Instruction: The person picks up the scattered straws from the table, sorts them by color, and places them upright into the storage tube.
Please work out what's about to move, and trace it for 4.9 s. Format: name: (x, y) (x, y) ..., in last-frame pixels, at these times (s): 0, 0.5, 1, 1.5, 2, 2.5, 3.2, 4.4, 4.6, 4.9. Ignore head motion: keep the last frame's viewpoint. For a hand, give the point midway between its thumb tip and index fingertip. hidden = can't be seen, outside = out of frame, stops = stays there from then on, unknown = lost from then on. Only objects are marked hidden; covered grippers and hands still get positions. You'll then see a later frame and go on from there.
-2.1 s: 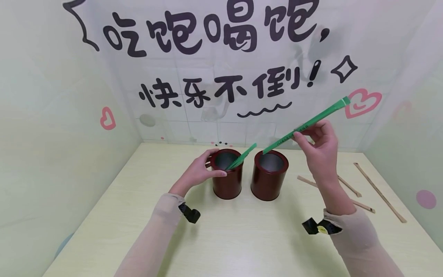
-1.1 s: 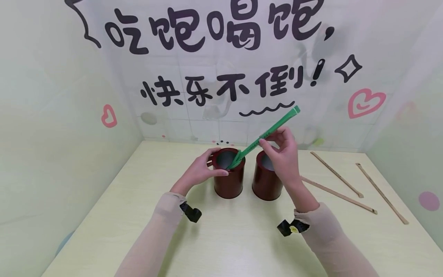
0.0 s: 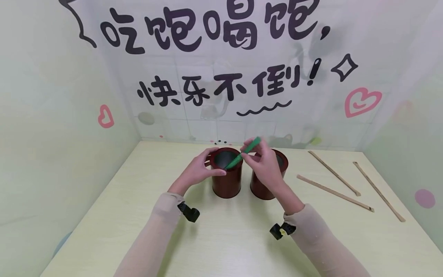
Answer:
green wrapped straw: (242, 155) (238, 159) (233, 154) stops
right hand: (237, 149) (245, 149) (268, 151) (287, 152) (303, 157) (317, 162) (347, 169) (364, 198) (361, 203) (360, 206)

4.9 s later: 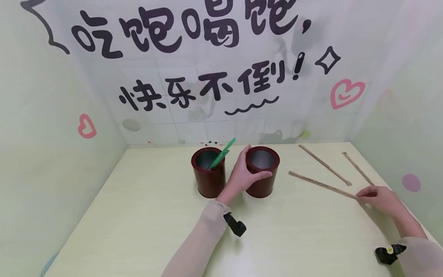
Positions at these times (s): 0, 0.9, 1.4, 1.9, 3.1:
brown paper-wrapped straw: (325, 185) (330, 175) (319, 151) (308, 152) (278, 161)
right hand: (351, 197) (360, 174) (357, 149) (338, 143) (329, 151)

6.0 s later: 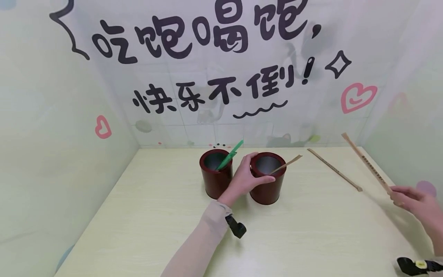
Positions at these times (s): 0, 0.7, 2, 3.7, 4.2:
brown paper-wrapped straw: hidden (339, 130) (285, 166) stops

